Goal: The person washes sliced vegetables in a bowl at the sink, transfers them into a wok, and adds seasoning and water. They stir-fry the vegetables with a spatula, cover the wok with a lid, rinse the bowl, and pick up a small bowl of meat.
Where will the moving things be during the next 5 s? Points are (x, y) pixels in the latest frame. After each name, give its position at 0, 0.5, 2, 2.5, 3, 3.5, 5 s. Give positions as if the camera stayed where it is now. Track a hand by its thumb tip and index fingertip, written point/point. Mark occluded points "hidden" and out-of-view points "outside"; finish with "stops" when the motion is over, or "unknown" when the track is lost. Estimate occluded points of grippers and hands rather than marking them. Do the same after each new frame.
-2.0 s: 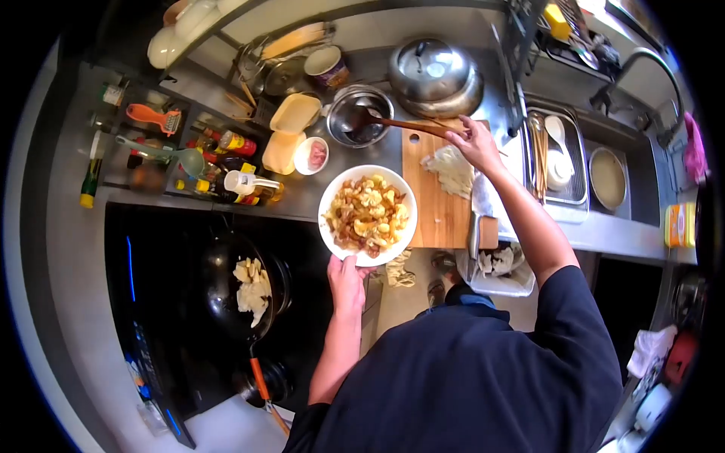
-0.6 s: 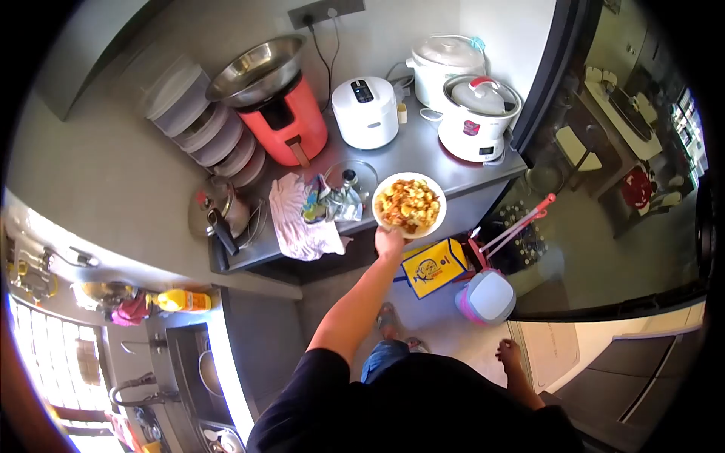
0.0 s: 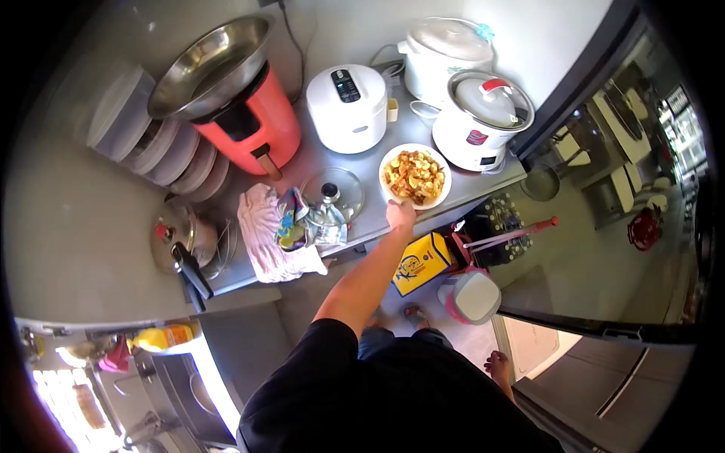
left hand: (408, 200)/(405, 201) (355, 370)/(364, 370) outside outside outside stops
right hand: (494, 350)/(491, 351) (437, 299)/(438, 301) outside outside outside outside outside

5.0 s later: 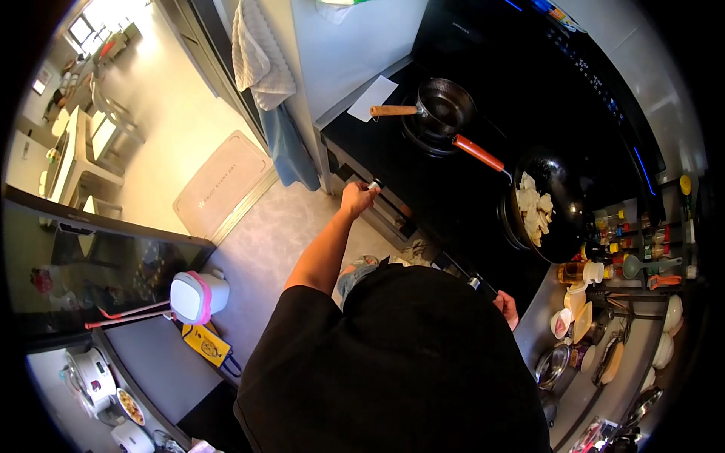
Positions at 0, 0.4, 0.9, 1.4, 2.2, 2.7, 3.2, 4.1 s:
left hand: (379, 190)/(371, 194) (377, 186)/(373, 196) (374, 183)/(370, 191) (373, 184)/(370, 198) (371, 183)/(375, 197) (369, 182)/(376, 196) (360, 200)/(370, 215) (502, 228)/(501, 215)
right hand: (500, 296)/(500, 292) (499, 296)/(499, 292) (498, 288)/(498, 284) (490, 293)/(491, 288) (492, 293)/(493, 288) (493, 294)/(493, 289) (494, 300)/(496, 296) (465, 304)/(470, 310)

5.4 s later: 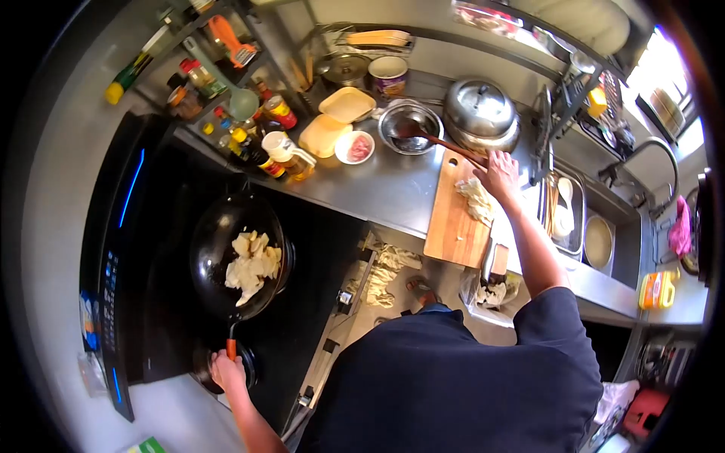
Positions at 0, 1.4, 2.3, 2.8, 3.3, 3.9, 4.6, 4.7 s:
wooden-handled spatula: (444, 144) (206, 281) (236, 272) (231, 262) (238, 267) (245, 265) (245, 257) (232, 254)
pale sliced vegetables: (253, 264) (232, 266) (238, 268) (237, 270) (242, 268) (233, 273) stops
clear seasoning container with orange-rimmed lid: (93, 374) (93, 374) (91, 375) (90, 370) (98, 386) (205, 397) (211, 363) (211, 353)
left hand: (239, 360)/(227, 354) (249, 373)/(232, 369) (98, 394)/(101, 401) (84, 383)/(91, 385) (95, 423)/(109, 422) (192, 450)/(195, 432) (197, 414)/(203, 402) (196, 407)/(200, 392)
right hand: (479, 172)/(491, 154) (218, 259)/(216, 256) (262, 249)/(256, 247) (265, 249)/(258, 246) (262, 259)/(250, 256) (271, 241)/(257, 244) (269, 252)/(263, 243) (261, 254)/(252, 244)

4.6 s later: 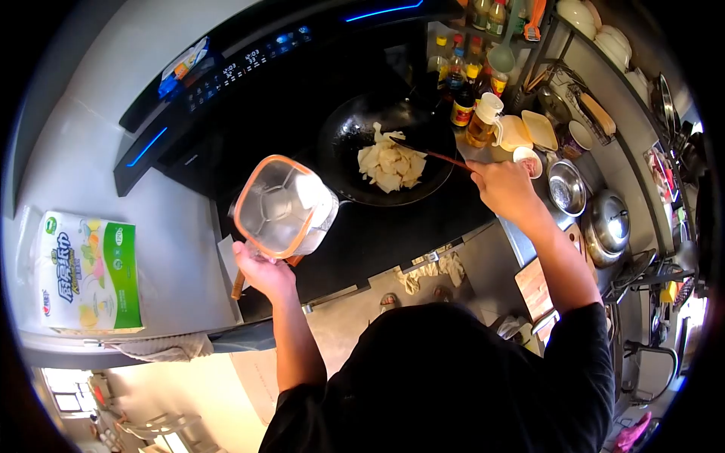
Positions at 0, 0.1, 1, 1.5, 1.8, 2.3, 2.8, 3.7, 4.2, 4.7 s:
wooden-handled spatula: (439, 156) (427, 143) (443, 200) stops
clear seasoning container with orange-rimmed lid: (285, 208) (292, 200) (329, 192) (337, 193) (347, 199) (334, 199) (348, 200) (342, 190) (316, 200) (330, 200)
small cream seasoning spoon: hidden hidden hidden hidden hidden (356, 217) (363, 211) (375, 200) (394, 119) (384, 115)
left hand: (232, 245)/(254, 238) (238, 237)/(258, 226) (290, 232)/(298, 225) (307, 235)/(323, 236) (314, 239)/(324, 238) (309, 247)/(315, 240) (319, 244)/(325, 240) (325, 227)/(311, 220) (285, 236)/(291, 234) (291, 235)/(302, 228)
right hand: (473, 173)/(469, 162) (460, 168)/(455, 153) (406, 214)/(401, 201) (364, 241)/(367, 240) (368, 246)/(370, 242) (380, 246)/(373, 228) (373, 237)/(374, 235) (398, 197)/(395, 199) (407, 121)/(408, 119) (407, 121)/(407, 117)

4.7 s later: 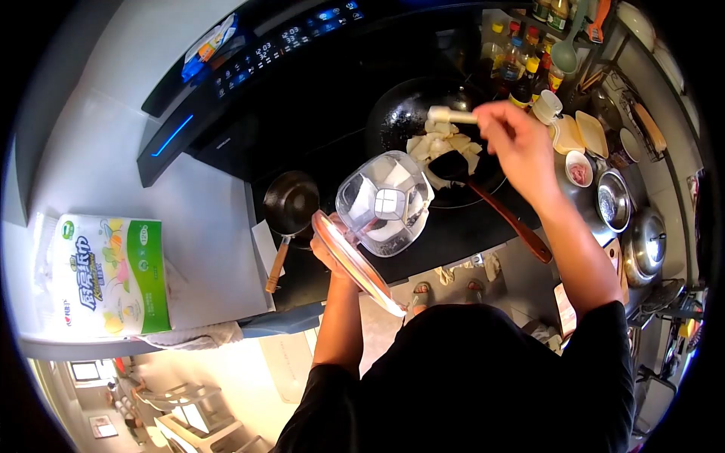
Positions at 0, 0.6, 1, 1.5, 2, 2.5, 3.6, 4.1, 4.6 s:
clear seasoning container with orange-rimmed lid: (383, 205) (410, 223) (435, 224) (482, 201) (497, 193) (460, 203) (426, 246) (424, 242) (419, 229)
small cream seasoning spoon: (452, 116) (441, 197) (469, 208) (549, 200) (615, 171) (605, 156) (431, 279) (430, 278) (440, 267)
left hand: (338, 242)/(348, 230) (370, 254)/(371, 254) (392, 250)/(396, 250) (437, 213)/(439, 211) (450, 207)/(450, 197) (391, 223)/(398, 213) (376, 283)/(387, 275) (379, 282)/(386, 270) (379, 271)/(382, 259)
right hand: (479, 126)/(478, 121) (458, 210)/(460, 210) (494, 213)/(494, 210) (568, 210)/(559, 210) (625, 183)/(621, 182) (606, 178)/(607, 176) (451, 285)/(452, 283) (453, 282)/(452, 279) (467, 264)/(463, 261)

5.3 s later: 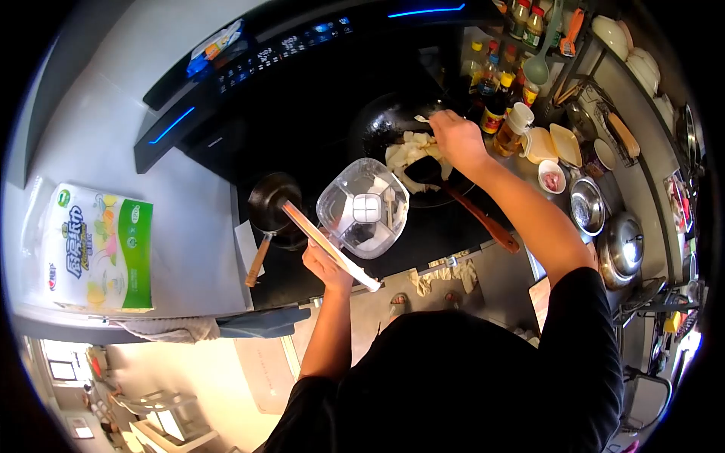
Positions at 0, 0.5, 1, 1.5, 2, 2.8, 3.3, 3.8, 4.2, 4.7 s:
wooden-handled spatula: (467, 204) (467, 204) (467, 204) (465, 183) (461, 149) (441, 152) (452, 177) (456, 195) (456, 180) (463, 203)
pale sliced vegetables: (416, 159) (416, 159) (416, 159) (416, 161) (401, 152) (410, 161) (406, 162) (407, 158) (414, 157) (433, 160)
clear seasoning container with orange-rimmed lid: (362, 210) (348, 205) (159, 105) (158, 87) (155, 92) stops
left hand: (306, 242)/(332, 236) (292, 242)/(318, 244) (111, 126)/(138, 136) (134, 90)/(138, 116) (349, 266)/(350, 272) (310, 249)/(315, 249) (314, 250)/(315, 248) (316, 254)/(320, 252) (333, 265)/(340, 264) (403, 285)/(405, 288)
right hand: (436, 126)/(438, 123) (368, 234)/(362, 216) (492, 221)/(501, 204) (499, 217)/(506, 201) (505, 153)/(505, 147) (492, 184)/(474, 169) (509, 213)/(489, 195) (504, 232)/(487, 210) (475, 223)/(473, 202) (545, 228)/(542, 231)

